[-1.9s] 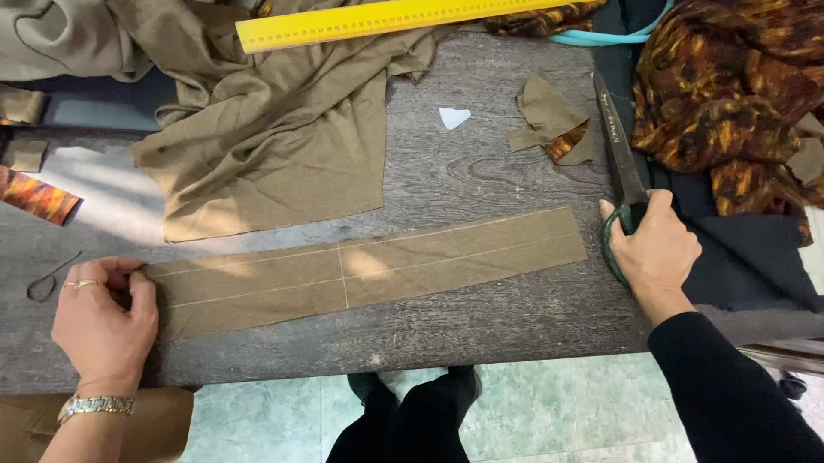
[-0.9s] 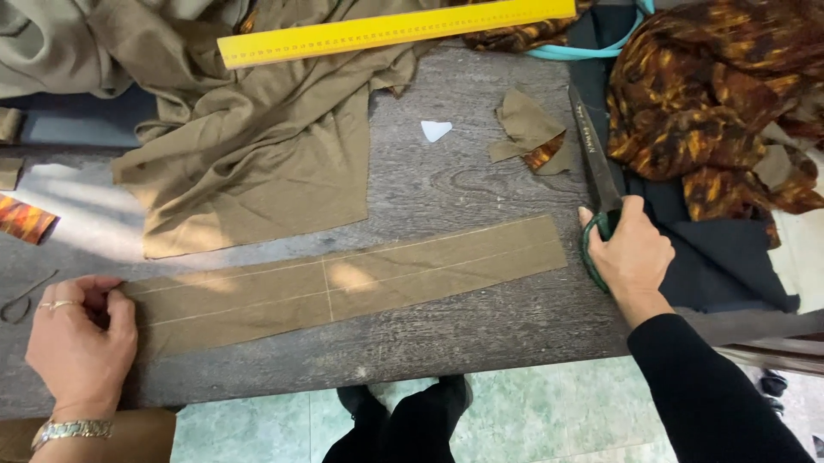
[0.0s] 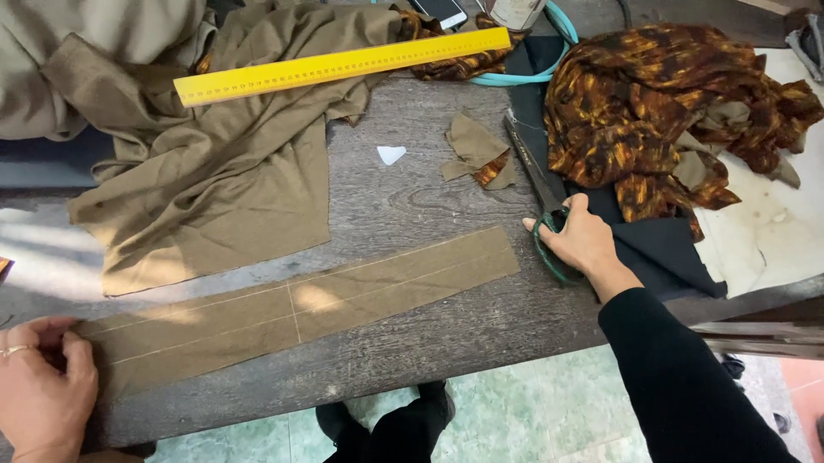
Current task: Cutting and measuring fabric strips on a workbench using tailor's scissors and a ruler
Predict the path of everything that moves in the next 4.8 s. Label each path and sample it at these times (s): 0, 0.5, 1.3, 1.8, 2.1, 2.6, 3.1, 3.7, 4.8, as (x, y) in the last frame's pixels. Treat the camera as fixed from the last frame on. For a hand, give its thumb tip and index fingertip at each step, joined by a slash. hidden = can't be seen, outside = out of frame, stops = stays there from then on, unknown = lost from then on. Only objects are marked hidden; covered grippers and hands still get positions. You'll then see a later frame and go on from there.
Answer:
green-handled tailor's scissors: (545, 199) (537, 199) (539, 177) stops
orange and brown patterned garment: (663, 113) (663, 113) (663, 113) (675, 125) (665, 128) (656, 129) (668, 122) (654, 115) (663, 101)
left hand: (68, 339)/(66, 326) (70, 338)/(71, 323) (541, 178)/(544, 168) (549, 224)/(562, 228) (558, 192)/(548, 188) (552, 236)/(552, 227) (563, 221)/(566, 199) (534, 149)/(542, 143) (510, 148)/(503, 137)
right hand: (528, 223)/(567, 208) (523, 231)/(557, 212) (680, 151)/(675, 149) (694, 222)/(685, 233) (684, 179)/(669, 181) (688, 207)/(678, 212) (692, 143)/(673, 136) (659, 73)/(655, 61) (586, 124)/(573, 124)

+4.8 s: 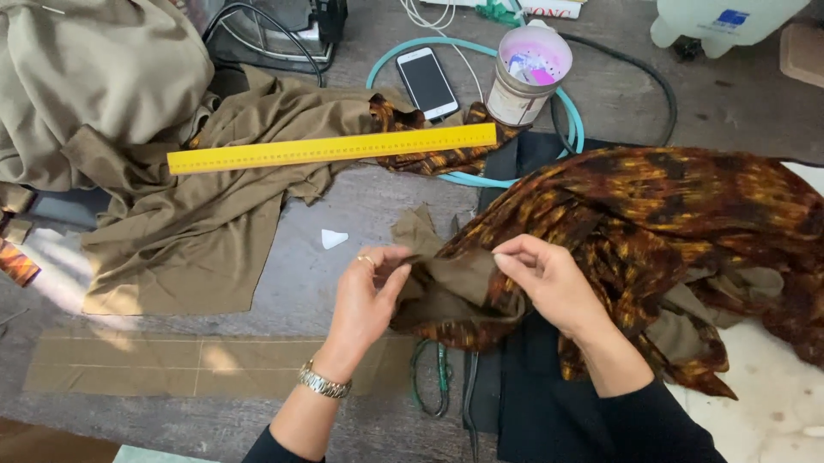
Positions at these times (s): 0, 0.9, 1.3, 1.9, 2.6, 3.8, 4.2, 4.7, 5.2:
yellow ruler: (335, 149) (335, 149) (335, 149) (335, 149) (335, 149) (335, 149) (335, 149) (337, 149) (387, 127)
orange and brown patterned garment: (631, 244) (607, 229) (604, 230) (603, 236) (607, 230) (614, 258) (587, 272) (490, 284) (516, 277)
left hand: (405, 268)/(407, 253) (421, 276)/(418, 265) (431, 265)/(420, 248) (361, 242)/(362, 244) (363, 259)/(354, 258) (370, 304)/(368, 316) (389, 283)/(386, 296) (387, 281)/(390, 286) (388, 282)/(387, 284)
right hand: (500, 259)/(489, 254) (504, 244)/(497, 240) (509, 241)/(505, 239) (512, 340)/(519, 341) (561, 293)/(575, 288) (585, 293)/(579, 296) (544, 228)/(551, 230) (361, 165)/(365, 153) (393, 124)/(382, 129)

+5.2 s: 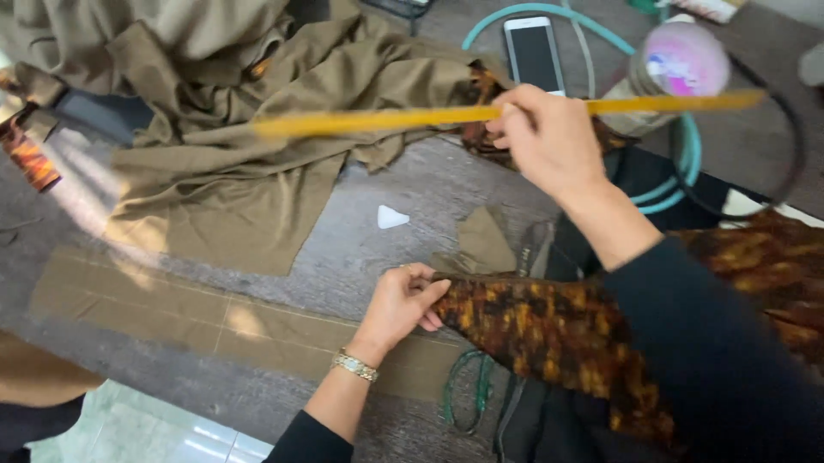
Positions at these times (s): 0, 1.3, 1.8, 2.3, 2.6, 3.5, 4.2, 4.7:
yellow ruler: (509, 113) (651, 340) (635, 357) (645, 333) (646, 335) (673, 348) (671, 343) (675, 328)
orange and brown patterned garment: (618, 328) (685, 372) (686, 323) (682, 362) (683, 365) (738, 375) (735, 375) (731, 361)
left hand: (448, 285)/(443, 284) (431, 292)/(444, 291) (437, 289)/(437, 304) (434, 286)/(446, 293) (446, 305)/(449, 299) (440, 291)/(446, 298) (434, 290)/(440, 291) (431, 288)/(442, 295)
right hand: (513, 109)/(492, 110) (619, 337)/(596, 322) (627, 362)/(599, 337) (626, 334)/(608, 316) (623, 334)/(604, 319) (628, 307)/(627, 297) (639, 327)/(625, 316) (631, 314)/(628, 314)

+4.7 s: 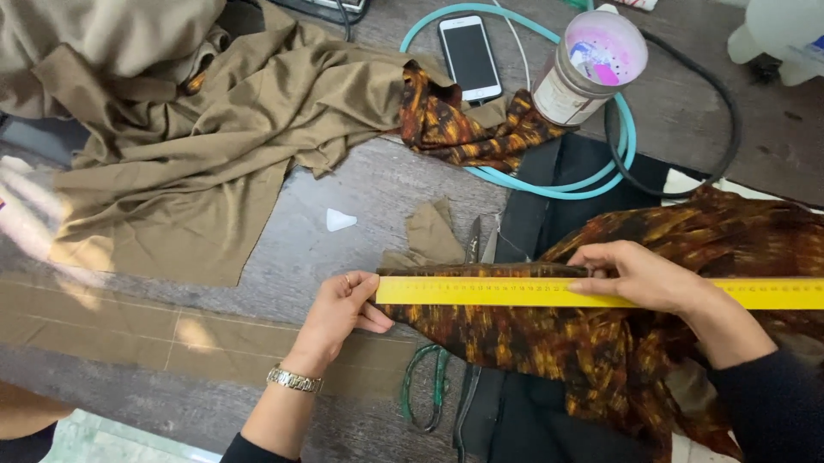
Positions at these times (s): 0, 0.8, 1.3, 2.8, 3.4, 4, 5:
yellow ruler: (595, 292) (571, 289) (557, 291) (590, 289) (590, 288) (565, 298) (300, 270)
orange and brown patterned garment: (657, 322) (612, 312) (604, 313) (668, 312) (662, 312) (603, 313) (603, 313)
left hand: (376, 278)/(389, 285) (398, 313)/(399, 298) (393, 331)/(404, 309) (428, 308)/(410, 285) (418, 302)/(409, 286) (411, 311)/(416, 278) (96, 344)/(90, 319)
right hand: (569, 287)/(569, 288) (558, 289)/(576, 286) (562, 296)/(564, 277) (567, 257)/(578, 275) (563, 257)/(577, 275) (581, 301)/(589, 295) (410, 333)/(430, 284)

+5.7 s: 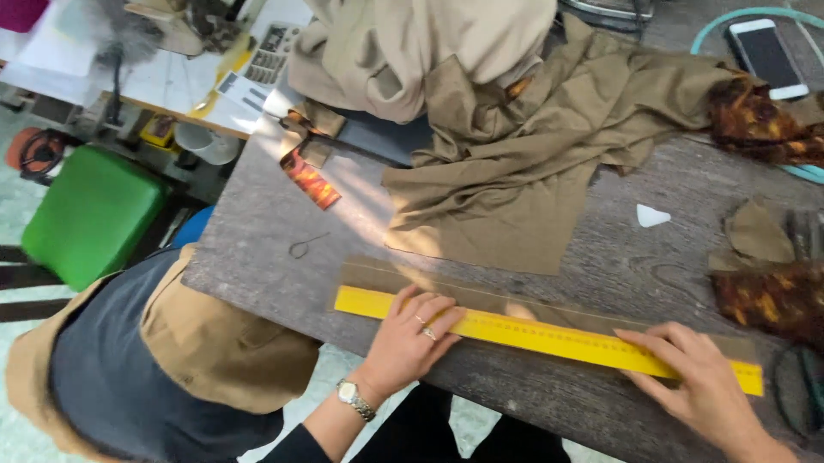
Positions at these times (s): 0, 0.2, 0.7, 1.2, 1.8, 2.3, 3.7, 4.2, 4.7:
green-handled tailor's scissors: (798, 367) (798, 367) (798, 367) (798, 367) (798, 367) (805, 354) outside outside (787, 353)
yellow ruler: (541, 338) (506, 332) (475, 328) (493, 335) (521, 227) (537, 228) stops
chalk-marked olive fabric strip: (528, 313) (528, 313) (528, 313) (528, 313) (512, 319) (501, 312) (518, 311) (537, 342) (543, 341)
left hand: (461, 331)/(464, 310) (449, 326)/(456, 311) (446, 330)/(453, 307) (452, 332)/(452, 317) (484, 296)/(488, 283) (439, 286)/(456, 270) (682, 389)/(691, 366) (783, 456)/(777, 443) (453, 289)/(449, 291)
right hand: (628, 374)/(618, 334) (599, 369)/(602, 332) (596, 371)/(601, 336) (588, 369)/(592, 337) (659, 249)/(668, 236) (804, 391)/outside outside outside outside

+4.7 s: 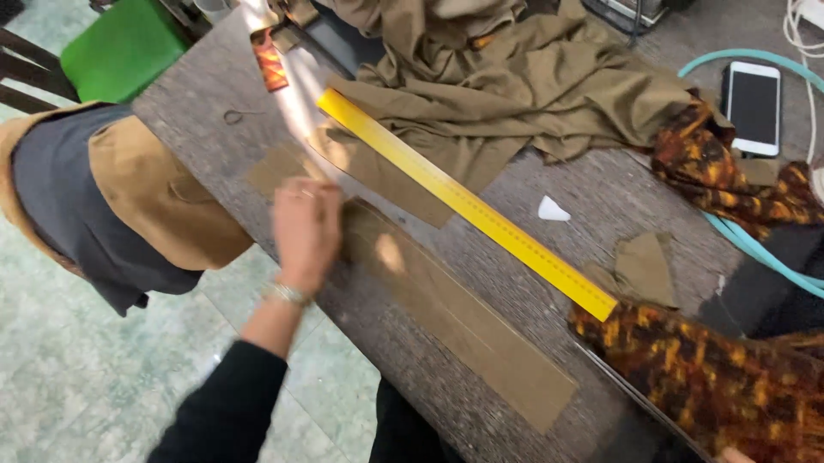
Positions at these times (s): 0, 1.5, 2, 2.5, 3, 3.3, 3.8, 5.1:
green-handled tailor's scissors: (669, 424) outside outside outside outside outside outside (662, 457)
chalk-marked olive fabric strip: (393, 270) (385, 258) stops
left hand: (333, 190)/(333, 194) (524, 414)/(535, 397) (529, 417)/(538, 403) stops
right hand: outside/(746, 430) outside outside outside/(696, 450) outside/(697, 450) outside/(684, 455) outside/(695, 458) outside/(670, 437)

